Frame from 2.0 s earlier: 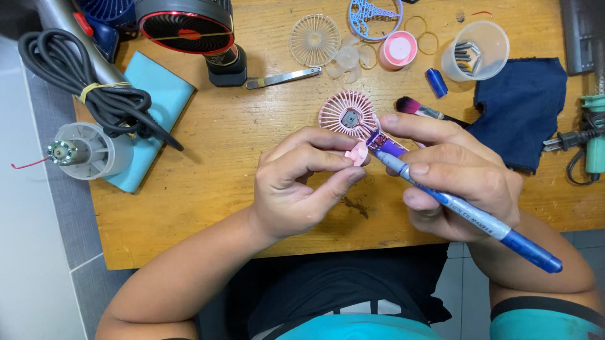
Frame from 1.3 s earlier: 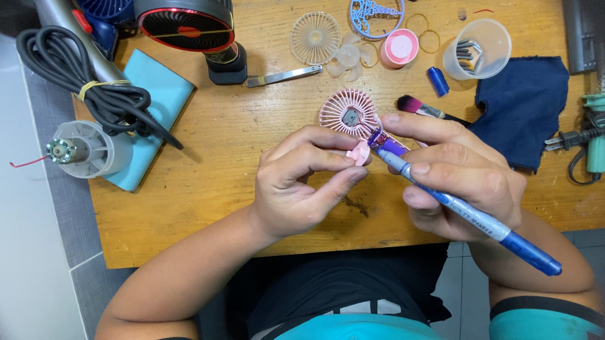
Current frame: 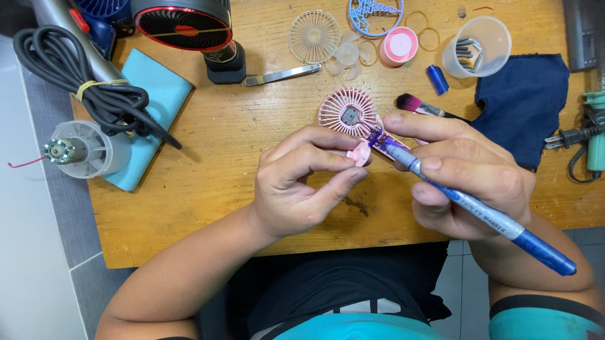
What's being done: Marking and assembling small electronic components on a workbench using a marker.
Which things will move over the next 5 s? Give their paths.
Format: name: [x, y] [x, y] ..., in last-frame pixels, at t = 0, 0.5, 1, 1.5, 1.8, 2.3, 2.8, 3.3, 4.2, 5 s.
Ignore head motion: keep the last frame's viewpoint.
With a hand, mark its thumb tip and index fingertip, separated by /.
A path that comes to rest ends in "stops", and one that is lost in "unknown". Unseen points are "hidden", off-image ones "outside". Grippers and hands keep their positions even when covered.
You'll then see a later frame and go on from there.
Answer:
blue and silver marker pen: [475, 208] [476, 207] [478, 207] [481, 207] [484, 207] [498, 204] [507, 189] [515, 186] [509, 194] [506, 194]
right hand: [424, 192]/[425, 168] [423, 189]/[427, 167] [426, 190]/[431, 168] [427, 191]/[431, 166] [430, 190]/[435, 165] [436, 185]/[445, 162] [451, 176]/[451, 154] [446, 167]/[448, 152] [448, 179]/[440, 161] [447, 176]/[451, 157]

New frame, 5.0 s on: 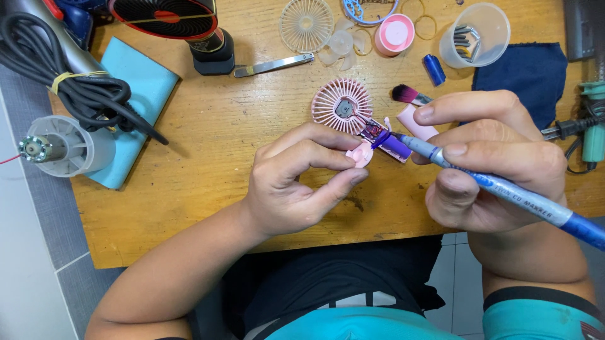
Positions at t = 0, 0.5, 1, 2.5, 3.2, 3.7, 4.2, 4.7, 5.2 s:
blue and silver marker pen: [507, 191] [505, 191] [505, 191] [504, 191] [502, 192] [513, 188] [465, 107] [461, 150] [476, 186]
small pink plastic piece with curved arm: [362, 153] [362, 153] [362, 154] [364, 157] [364, 157] [365, 156] [349, 137] [353, 145] [337, 141]
left hand: [362, 172]/[353, 164] [362, 172]/[353, 164] [363, 172]/[354, 164] [366, 176]/[359, 165] [365, 175]/[357, 166] [365, 174]/[357, 166] [329, 143]/[329, 135] [336, 150]/[338, 140] [325, 139]/[338, 133]
right hand: [445, 172]/[449, 151] [445, 174]/[448, 153] [445, 172]/[445, 152] [443, 172]/[450, 150] [439, 174]/[450, 153] [452, 166]/[463, 144] [411, 111]/[444, 74] [404, 131]/[438, 128] [438, 178]/[427, 147]

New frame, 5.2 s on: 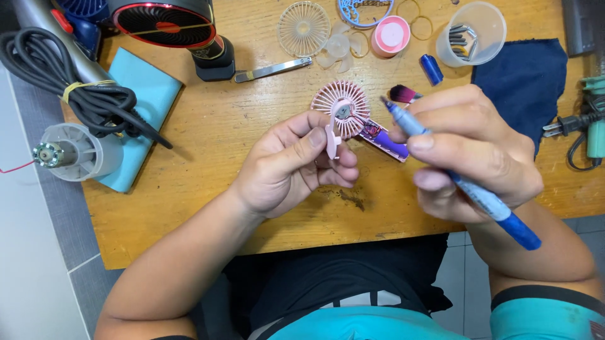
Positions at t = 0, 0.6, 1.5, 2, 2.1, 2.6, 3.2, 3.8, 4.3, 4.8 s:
blue and silver marker pen: [463, 179] [448, 189] [451, 198] [455, 196] [453, 197] [457, 197] [455, 197] [452, 200] [453, 200] [457, 199]
small pink plastic piece with curved arm: [333, 140] [337, 146] [342, 154] stops
left hand: [321, 138]/[334, 132] [326, 145]/[335, 144] [329, 149]/[338, 155] stops
right hand: [427, 173]/[416, 143] [401, 187]/[401, 159] [401, 192]/[399, 165] [402, 191]/[402, 164] [402, 193]/[399, 165] [402, 191]/[403, 166] [404, 193]/[404, 165] [400, 194]/[402, 165] [398, 194]/[402, 167] [404, 192]/[405, 167]

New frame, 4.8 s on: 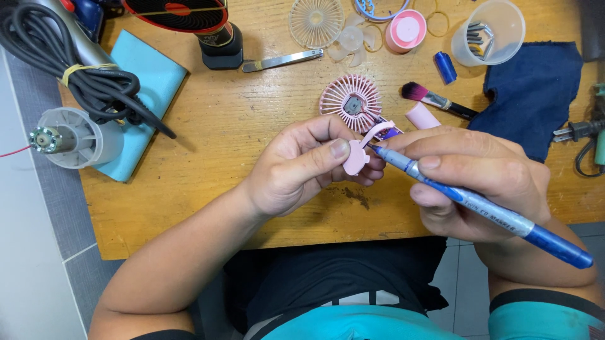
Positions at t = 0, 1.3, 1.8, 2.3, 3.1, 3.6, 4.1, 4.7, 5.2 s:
blue and silver marker pen: [478, 204] [483, 203] [481, 204] [483, 203] [484, 204] [487, 202] [492, 200] stops
right hand: [422, 195]/[424, 168] [427, 193]/[428, 164] [424, 193]/[430, 164] [424, 193]/[428, 162] [426, 193]/[436, 163] [429, 190]/[440, 159] [434, 184]/[441, 151] stops

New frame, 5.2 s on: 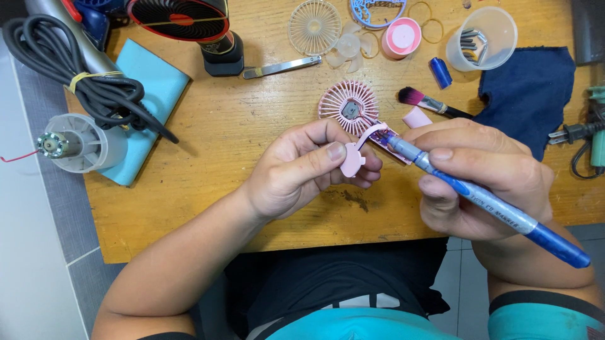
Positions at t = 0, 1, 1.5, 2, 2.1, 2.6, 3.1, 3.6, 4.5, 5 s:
blue and silver marker pen: [487, 199] [503, 181] [477, 198] [458, 211] [458, 212] [461, 208] [461, 209] [466, 206] [472, 207] [477, 206]
small pink plastic piece with curved arm: [354, 158] [362, 156] [366, 161] stops
left hand: [340, 151]/[348, 157] [351, 164]/[354, 154] [353, 162]/[359, 149] [354, 163]/[360, 151] stops
right hand: [428, 185]/[436, 153] [460, 165]/[468, 139] [429, 193]/[432, 160] [410, 204]/[422, 176] [411, 204]/[423, 178] [415, 204]/[422, 170] [416, 202]/[422, 171] [421, 196]/[425, 167] [420, 187]/[426, 161] [422, 190]/[428, 160]

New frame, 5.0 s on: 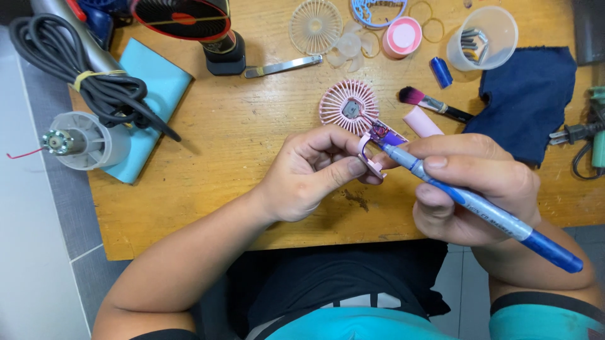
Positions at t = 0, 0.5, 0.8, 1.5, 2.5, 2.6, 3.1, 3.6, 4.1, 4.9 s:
blue and silver marker pen: [477, 205] [508, 188] [507, 173] [487, 134] [518, 165] [518, 171] [505, 213] [484, 222] stops
small pink plastic piece with curved arm: [370, 162] [360, 151] [358, 145] [356, 142] [342, 128] stops
left hand: [357, 167]/[362, 153] [354, 159]/[351, 151] [344, 149]/[343, 144] [338, 151]/[343, 145] [334, 140]/[330, 135] [333, 140]/[331, 135] [332, 140]/[329, 138] stops
right hand: [423, 189]/[429, 160] [460, 168]/[459, 141] [464, 159]/[471, 132] [447, 132]/[449, 107] [479, 160]/[490, 127] [481, 163]/[488, 133] [449, 197]/[465, 177] [427, 208]/[442, 183] [427, 199]/[447, 179] [427, 203]/[448, 182]

